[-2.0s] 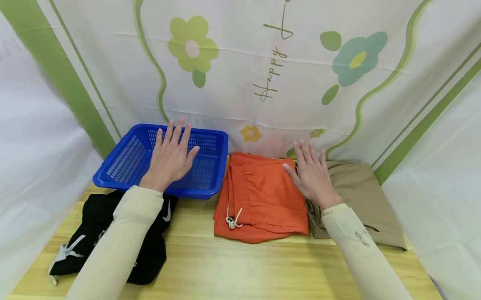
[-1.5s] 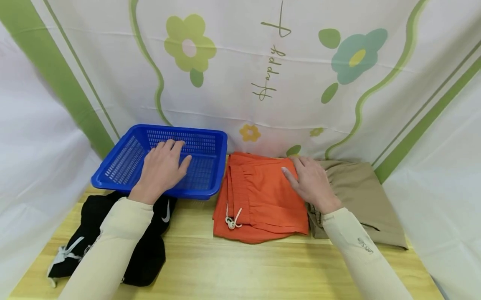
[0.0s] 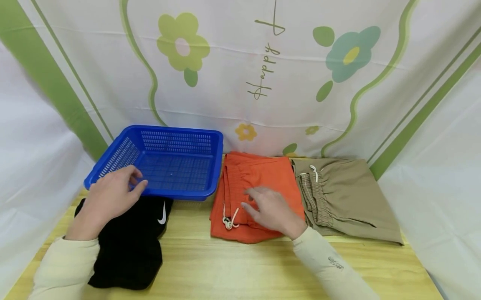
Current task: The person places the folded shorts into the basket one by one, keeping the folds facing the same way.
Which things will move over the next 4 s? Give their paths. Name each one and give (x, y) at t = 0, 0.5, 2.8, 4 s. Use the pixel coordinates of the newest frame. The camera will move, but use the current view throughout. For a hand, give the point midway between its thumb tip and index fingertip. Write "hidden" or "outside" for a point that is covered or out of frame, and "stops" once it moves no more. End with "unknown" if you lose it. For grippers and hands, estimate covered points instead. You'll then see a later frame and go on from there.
black folded shorts: (113, 240) (113, 240) (121, 243) (132, 247)
left hand: (142, 183) (101, 179) (98, 204) (113, 209)
right hand: (242, 201) (218, 214) (163, 230) (170, 226)

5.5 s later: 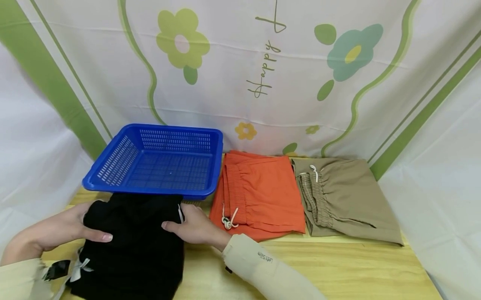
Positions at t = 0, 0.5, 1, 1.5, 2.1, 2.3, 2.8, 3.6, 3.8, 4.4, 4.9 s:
black folded shorts: (131, 248) (132, 247) (135, 240) (146, 208) (158, 181) (162, 175) (162, 158) (148, 148) (149, 153) (158, 161) (161, 160)
right hand: (160, 220) (159, 219) (165, 204) (177, 188) (194, 168) (196, 164) (202, 145) (189, 123) (190, 126) (192, 139) (198, 142)

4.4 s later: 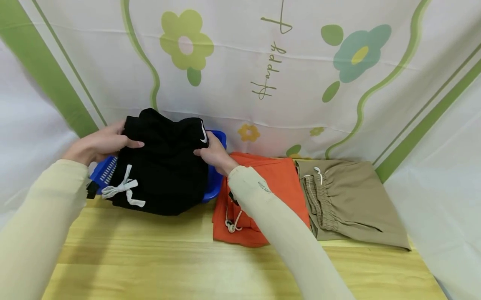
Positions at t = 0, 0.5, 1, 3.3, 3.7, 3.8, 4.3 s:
black folded shorts: (161, 163) (164, 162) (169, 162) (173, 167) stops
left hand: (137, 129) (143, 136) (144, 138) (157, 174) (161, 170) (162, 166) (171, 162)
right hand: (196, 141) (202, 145) (203, 147) (185, 175) (184, 168) (186, 167) (194, 165)

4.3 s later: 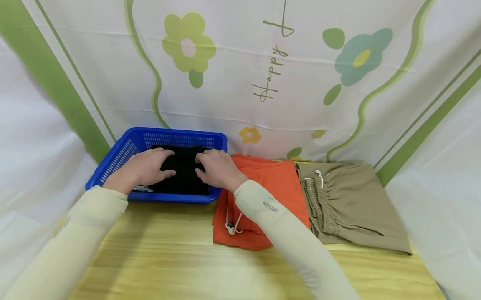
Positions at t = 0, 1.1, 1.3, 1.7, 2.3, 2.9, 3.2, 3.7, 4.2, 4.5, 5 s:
orange folded shorts: (264, 200) (264, 200) (264, 200) (264, 200) (264, 200) (264, 200) (265, 202) (264, 204) (267, 210) (270, 213) (270, 216)
left hand: (172, 164) (217, 193) (225, 199) (235, 211) (246, 214) (240, 201) (237, 198) (234, 194) (240, 202) (243, 207) (244, 204)
right hand: (195, 167) (241, 180) (250, 184) (264, 189) (287, 189) (296, 194) (295, 199) (294, 201) (295, 202) stops

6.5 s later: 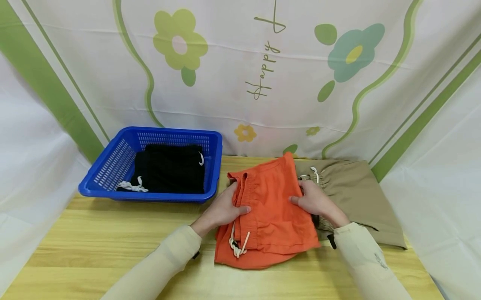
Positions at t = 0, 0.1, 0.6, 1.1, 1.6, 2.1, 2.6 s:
orange folded shorts: (268, 212) (268, 212) (267, 203) (264, 191) (254, 180) (240, 168) hidden
left hand: (243, 193) (243, 192) (241, 183) (235, 173) (223, 164) (205, 154) unknown
right hand: (290, 197) (291, 196) (292, 186) (292, 178) (286, 169) (275, 160) unknown

